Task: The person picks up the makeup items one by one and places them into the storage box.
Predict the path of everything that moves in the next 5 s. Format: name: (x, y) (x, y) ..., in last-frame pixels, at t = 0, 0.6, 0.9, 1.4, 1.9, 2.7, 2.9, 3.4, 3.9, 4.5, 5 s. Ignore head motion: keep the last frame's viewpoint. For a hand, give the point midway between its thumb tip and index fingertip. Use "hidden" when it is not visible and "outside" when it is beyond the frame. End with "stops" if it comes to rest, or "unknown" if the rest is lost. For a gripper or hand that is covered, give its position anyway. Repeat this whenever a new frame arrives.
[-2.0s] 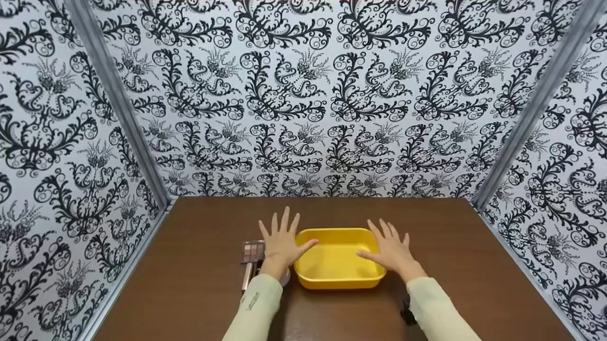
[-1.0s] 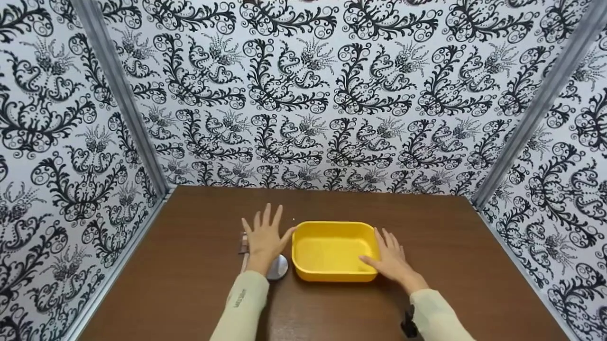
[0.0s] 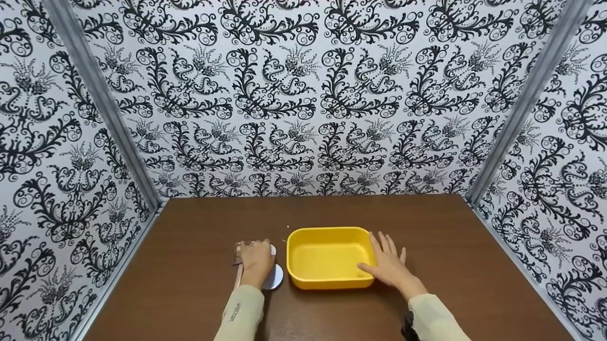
small white cream jar: (271, 250) (271, 250) (271, 251) (271, 249) (282, 231) (319, 234) (327, 239) (341, 247) (351, 250) stops
left hand: (271, 254) (271, 253) (271, 252) (271, 250) (284, 234) (323, 238) (329, 242) (342, 252) (354, 253) (359, 256) (348, 246)

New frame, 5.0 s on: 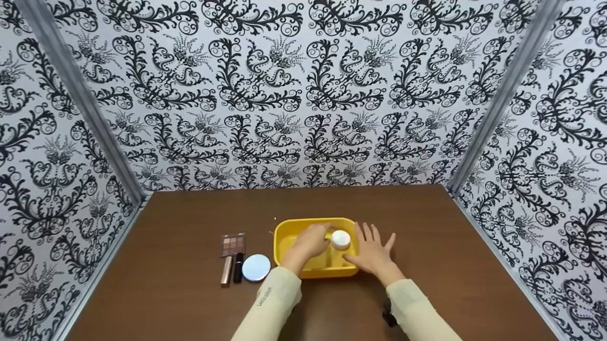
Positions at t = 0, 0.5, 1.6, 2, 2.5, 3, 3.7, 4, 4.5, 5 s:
round silvery powder compact: (256, 268) (256, 268) (256, 268) (256, 268) (261, 267) (258, 270) (257, 272) (257, 274) (254, 259) (258, 241)
left hand: (334, 237) (292, 230) (267, 269) (267, 270) (268, 268) (264, 265) (261, 263) (260, 263) (255, 249) (254, 231)

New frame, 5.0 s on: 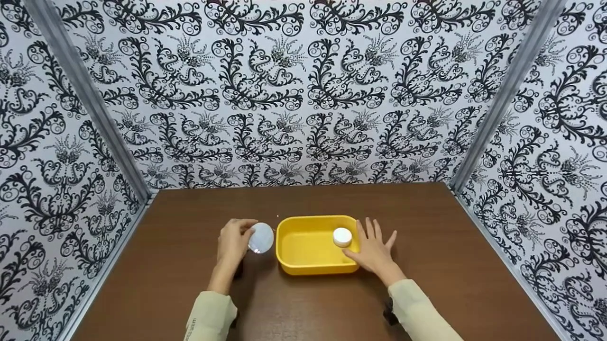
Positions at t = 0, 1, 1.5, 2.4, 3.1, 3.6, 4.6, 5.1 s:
round silvery powder compact: (260, 238) (306, 243) (318, 254) (333, 256) (344, 256) stops
left hand: (257, 228) (304, 234) (315, 245) (325, 257) (335, 259) (327, 249) (295, 237) (276, 240)

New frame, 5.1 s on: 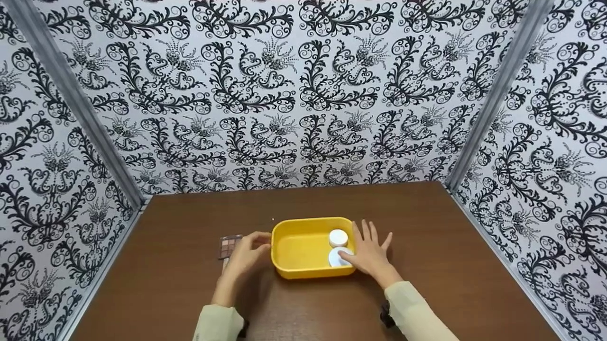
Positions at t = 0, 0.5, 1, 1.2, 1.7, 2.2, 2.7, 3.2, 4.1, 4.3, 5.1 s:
rose-gold makeup tube: (225, 265) (225, 265) (225, 265) (225, 265) (225, 265) (225, 268) (225, 268) (224, 264) (222, 262) (219, 262) (212, 262)
left hand: (271, 244) (252, 251) (240, 258) (237, 261) (229, 265) (227, 271) (225, 271) (224, 268) (220, 267) (217, 268) (209, 269)

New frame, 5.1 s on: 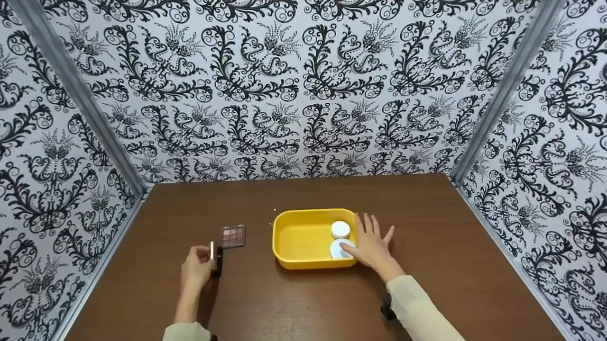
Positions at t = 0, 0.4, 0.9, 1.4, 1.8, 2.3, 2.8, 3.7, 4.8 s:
rose-gold makeup tube: (212, 252) (227, 238) (259, 228) (288, 229) (306, 235) (318, 246) (320, 258) stops
left hand: (210, 258) (227, 245) (257, 234) (288, 235) (307, 239) (320, 249) (319, 261) (306, 247) (249, 238)

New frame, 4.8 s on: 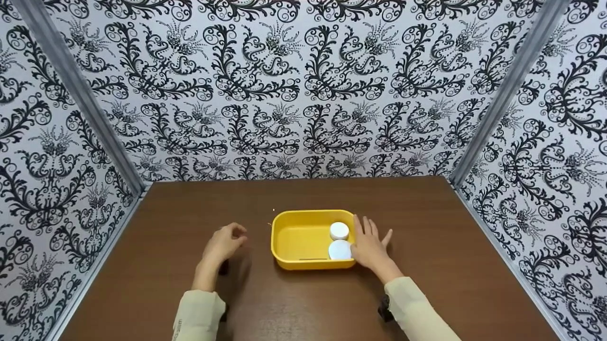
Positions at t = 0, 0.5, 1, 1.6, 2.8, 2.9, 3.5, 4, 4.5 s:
black lipstick tube: (224, 266) (224, 266) (227, 251) (268, 226) (320, 255) stops
left hand: (247, 238) (228, 248) (227, 254) (273, 228) (319, 254) (317, 253) (306, 239) (263, 223) (238, 235)

